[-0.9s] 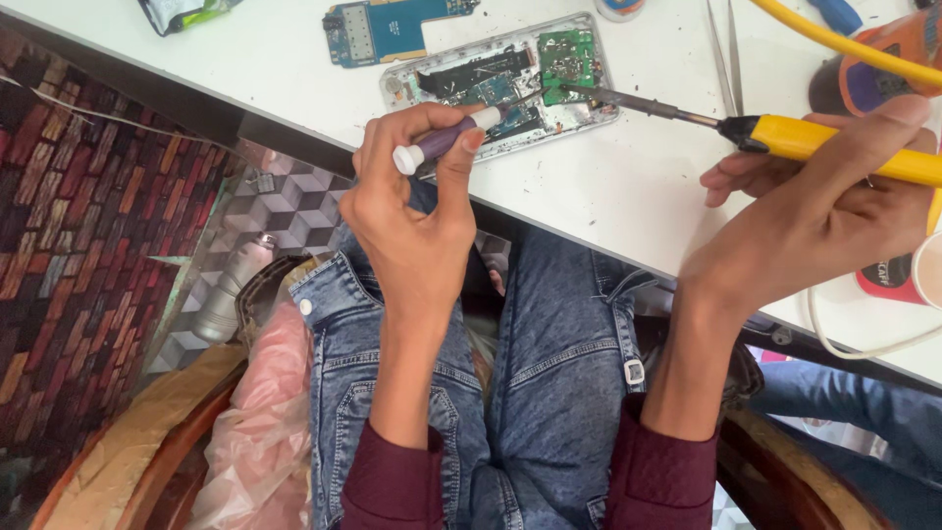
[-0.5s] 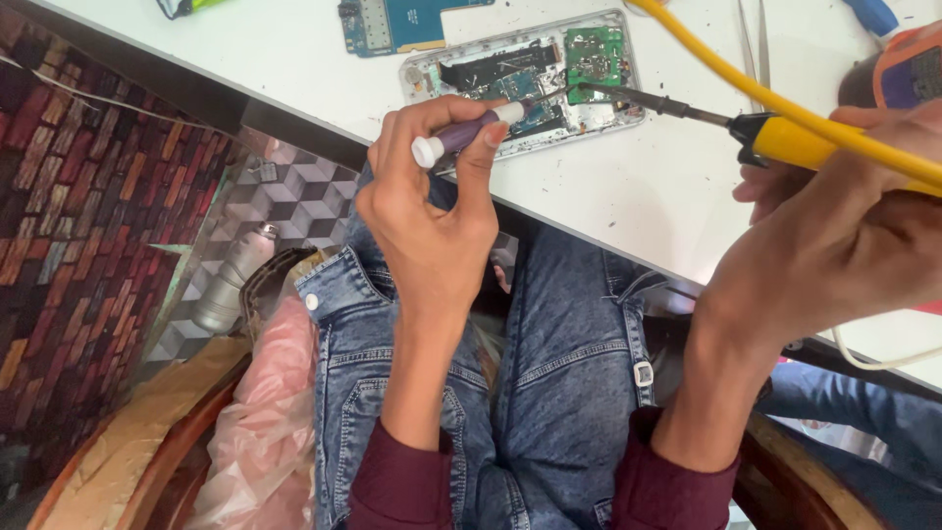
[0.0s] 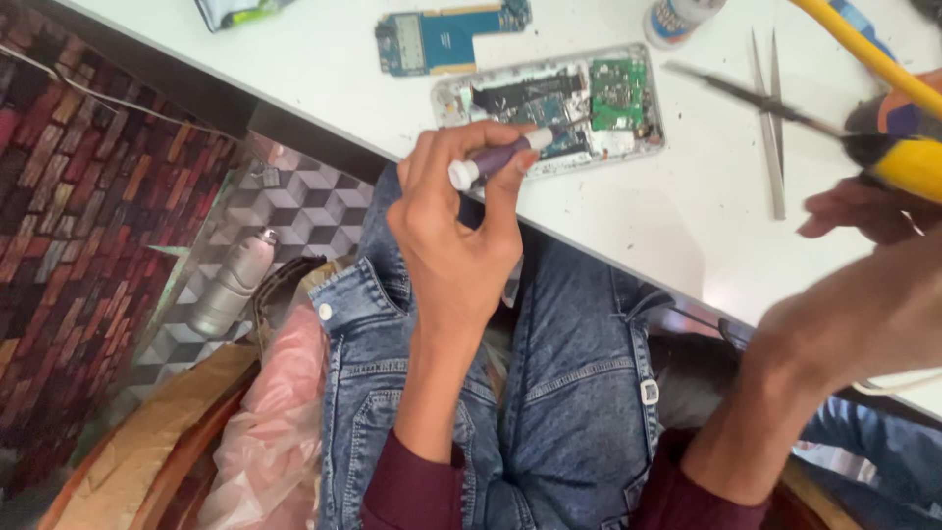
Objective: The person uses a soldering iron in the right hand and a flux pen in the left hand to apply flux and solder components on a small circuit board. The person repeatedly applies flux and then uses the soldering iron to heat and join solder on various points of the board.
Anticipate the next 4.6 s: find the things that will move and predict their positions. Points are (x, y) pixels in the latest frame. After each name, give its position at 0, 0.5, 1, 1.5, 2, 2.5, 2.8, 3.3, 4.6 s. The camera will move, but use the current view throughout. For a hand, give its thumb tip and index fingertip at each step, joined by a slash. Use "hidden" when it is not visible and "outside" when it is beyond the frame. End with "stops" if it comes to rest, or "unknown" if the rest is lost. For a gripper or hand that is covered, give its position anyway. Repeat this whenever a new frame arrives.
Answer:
left hand: (522, 151)/(506, 142) (527, 161)/(515, 146) (535, 169)/(528, 149) (547, 166)/(541, 155) stops
right hand: (930, 201)/(867, 162) (851, 130)/(854, 120) (869, 130)/(862, 108) outside/(872, 190) outside/(843, 170) outside/(839, 191) (939, 189)/(855, 172) (939, 179)/(864, 167) (925, 174)/(895, 143)

